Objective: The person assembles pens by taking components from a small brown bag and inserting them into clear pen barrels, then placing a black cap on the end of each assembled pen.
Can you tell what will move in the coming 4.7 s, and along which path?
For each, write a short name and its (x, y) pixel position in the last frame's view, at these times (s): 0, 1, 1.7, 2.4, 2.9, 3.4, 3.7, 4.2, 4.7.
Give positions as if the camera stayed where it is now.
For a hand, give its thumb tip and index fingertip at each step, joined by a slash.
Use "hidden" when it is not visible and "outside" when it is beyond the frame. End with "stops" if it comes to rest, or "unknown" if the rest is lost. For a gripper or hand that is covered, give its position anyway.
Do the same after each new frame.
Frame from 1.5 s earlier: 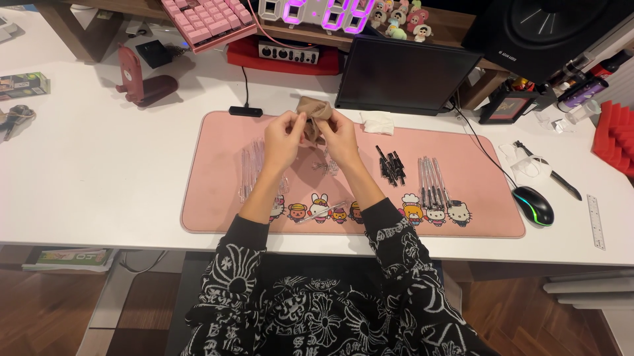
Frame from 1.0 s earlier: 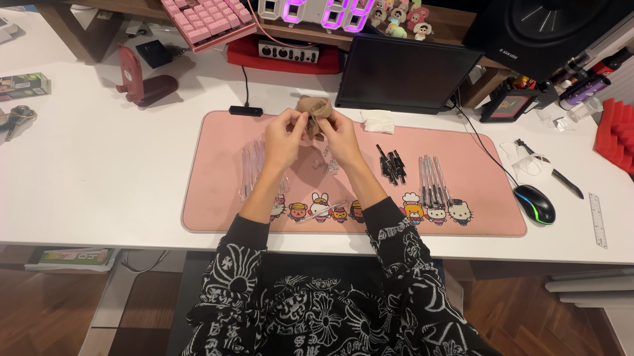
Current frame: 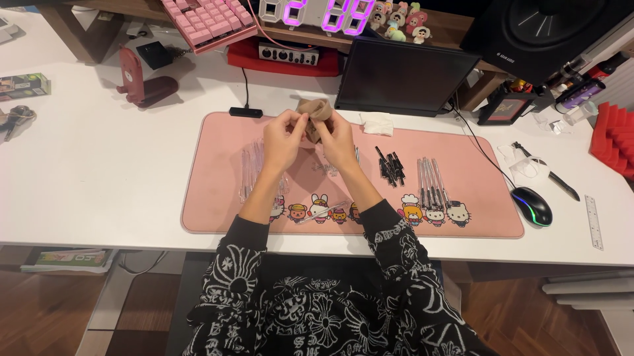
black pen clicker component: hidden hidden hidden hidden (295, 102) (296, 104) (319, 112) (354, 116) (365, 108)
clear pen barrel: (323, 212) (323, 212) (323, 212) (323, 212) (323, 212) (323, 212) (323, 212) (323, 212) (322, 192)
left hand: (307, 115)/(308, 124) (309, 117)/(309, 126) (308, 116)/(307, 126) (306, 116)/(307, 124) (284, 104)/(290, 115) (283, 103)/(289, 115) (311, 114)/(317, 124) (332, 135)/(336, 146) (338, 208)/(336, 198)
right hand: (315, 114)/(310, 116) (314, 117)/(310, 119) (313, 117)/(309, 122) (312, 119)/(307, 119) (323, 102)/(321, 100) (328, 98)/(331, 85) (314, 122)/(309, 118) (348, 118)/(341, 117) (365, 115)/(364, 116)

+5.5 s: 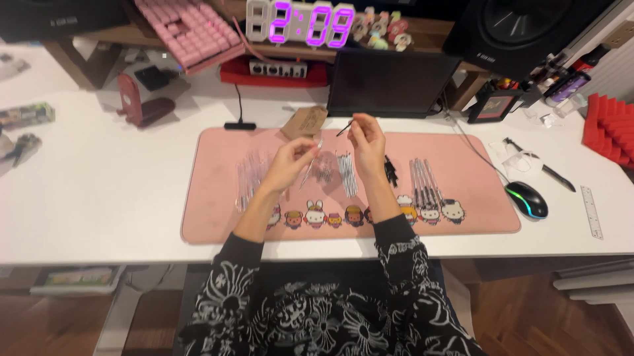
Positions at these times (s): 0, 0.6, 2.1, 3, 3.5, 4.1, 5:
black pen clicker component: (345, 128) (343, 129) (327, 140) (325, 139) (322, 134) (334, 137) (329, 131)
left hand: (318, 150)/(319, 144) (323, 150)/(323, 145) (323, 151)/(325, 145) (325, 149)/(324, 141) (320, 145)/(319, 138) (328, 156)/(333, 154) (322, 153)/(325, 148)
right hand: (353, 123)/(354, 115) (352, 120)/(352, 113) (335, 129)/(332, 129) (330, 133)/(328, 119) (325, 137)/(326, 119) (335, 129)/(338, 117) (323, 138)/(333, 111)

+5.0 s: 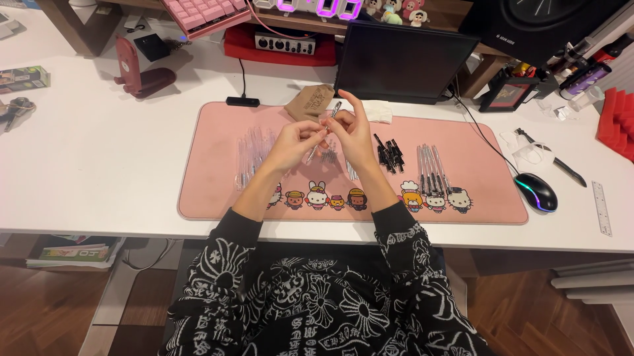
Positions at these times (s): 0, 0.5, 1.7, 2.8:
black pen clicker component: (335, 111) (347, 106) (325, 129) (321, 137)
clear pen barrel: (321, 136) (325, 120) (306, 115) (306, 119)
left hand: (327, 133)/(330, 129) (323, 130)/(324, 118) (296, 108)/(303, 106) (295, 107)/(303, 106)
right hand: (328, 118)/(340, 89) (348, 108)/(354, 93) (340, 120)/(317, 116) (358, 110)/(321, 111)

